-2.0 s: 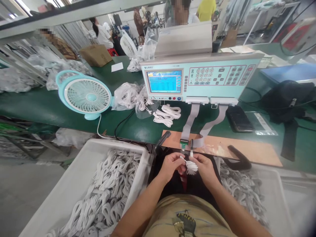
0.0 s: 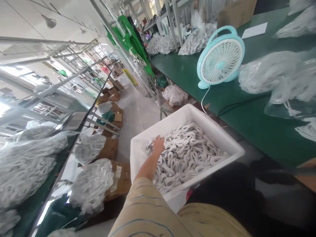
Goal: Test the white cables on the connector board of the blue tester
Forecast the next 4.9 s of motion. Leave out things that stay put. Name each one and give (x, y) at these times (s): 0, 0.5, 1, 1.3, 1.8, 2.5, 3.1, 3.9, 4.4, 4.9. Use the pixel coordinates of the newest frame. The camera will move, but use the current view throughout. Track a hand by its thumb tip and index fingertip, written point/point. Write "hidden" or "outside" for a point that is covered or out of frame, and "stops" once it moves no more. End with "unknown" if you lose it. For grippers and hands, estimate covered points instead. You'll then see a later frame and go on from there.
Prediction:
coiled white cable: hidden hidden (241, 194) outside outside outside outside outside outside outside
coiled white cable: hidden hidden (235, 181) (295, 236) outside outside outside hidden hidden hidden
left hand: (166, 145)/(166, 138) (163, 144)/(163, 139) (253, 169)/(249, 163) outside outside outside outside outside outside outside

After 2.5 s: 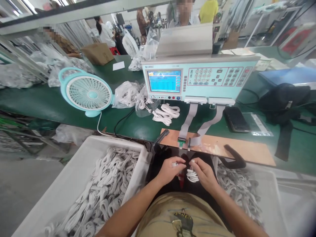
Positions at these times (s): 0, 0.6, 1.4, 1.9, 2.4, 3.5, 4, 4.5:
coiled white cable: (193, 175) (187, 164) (187, 164) (187, 164) (187, 163) (187, 162) (187, 165) (188, 166)
coiled white cable: (177, 169) (174, 173) hidden hidden hidden (175, 170) (175, 166) (175, 175)
left hand: (185, 165)/(185, 163) (183, 157)/(183, 159) (182, 155)/(183, 161) (180, 153)/(182, 159) (180, 152)/(183, 158) (181, 152)/(183, 158) (181, 147)/(182, 156) (183, 150)/(183, 158)
right hand: (193, 163)/(192, 168) (188, 154)/(187, 159) (187, 153)/(186, 156) (187, 151)/(187, 157) (188, 151)/(187, 156) (188, 151)/(186, 154) (187, 152)/(185, 152) (186, 153)/(186, 157)

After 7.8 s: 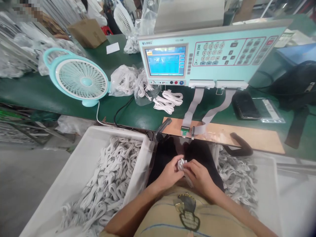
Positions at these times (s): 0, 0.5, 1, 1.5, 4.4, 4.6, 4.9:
coiled white cable: (183, 167) (183, 180) (192, 154) (192, 152) hidden hidden hidden
left hand: (185, 174)/(186, 159) (186, 168)/(184, 171) (189, 148)/(189, 148) (187, 149)/(188, 146) (143, 151)/(140, 151) unknown
right hand: (186, 169)/(183, 169) (186, 175)/(186, 179) (192, 145)/(192, 148) (193, 144)/(192, 146) unknown

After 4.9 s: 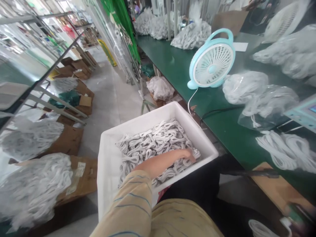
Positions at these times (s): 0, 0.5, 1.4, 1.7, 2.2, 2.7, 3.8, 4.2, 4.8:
coiled white cable: (195, 155) (182, 149) outside outside outside outside outside outside outside
coiled white cable: (193, 157) (180, 143) (258, 236) outside outside outside (269, 211) (268, 208) (271, 207)
left hand: (194, 161)/(192, 156) (182, 152)/(184, 147) outside outside outside outside (291, 233)/(276, 227) (293, 232)/(283, 224) (300, 233)/(285, 222)

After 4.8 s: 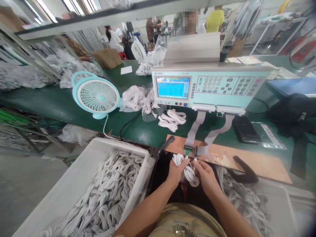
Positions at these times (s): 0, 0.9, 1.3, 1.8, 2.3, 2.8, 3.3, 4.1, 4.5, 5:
coiled white cable: (191, 175) (190, 175) (191, 176) (190, 177) (193, 178) (190, 175) (193, 180) (187, 186) hidden hidden
coiled white cable: (178, 160) (179, 160) (179, 159) (179, 160) (179, 159) (178, 159) (180, 160) (180, 178) (193, 185) (192, 199)
left hand: (189, 161)/(187, 160) (190, 160)/(189, 159) (190, 160)/(188, 158) (189, 159)/(189, 158) (189, 159)/(188, 158) (188, 158)/(189, 158) (189, 159)/(189, 160) (178, 165)/(180, 173) (192, 173)/(190, 183) (196, 182)/(192, 189)
right hand: (194, 163)/(194, 169) (195, 163)/(193, 168) (194, 166)/(193, 172) (196, 164)/(194, 171) (195, 162)/(193, 167) (194, 162)/(192, 162) (194, 163)/(192, 161) (193, 168)/(193, 179) (230, 194)/(229, 193) (198, 195)/(194, 195)

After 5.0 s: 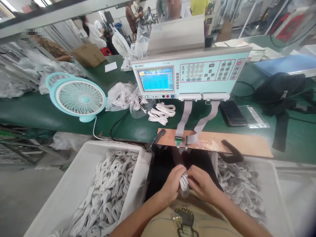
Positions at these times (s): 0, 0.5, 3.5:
coiled white cable: (184, 184) (187, 164) (181, 162)
left hand: (187, 168)/(184, 175) (182, 157)/(185, 156) (179, 148)/(181, 155)
right hand: (189, 180)/(186, 180) (187, 152)/(187, 157) (184, 161)/(184, 161)

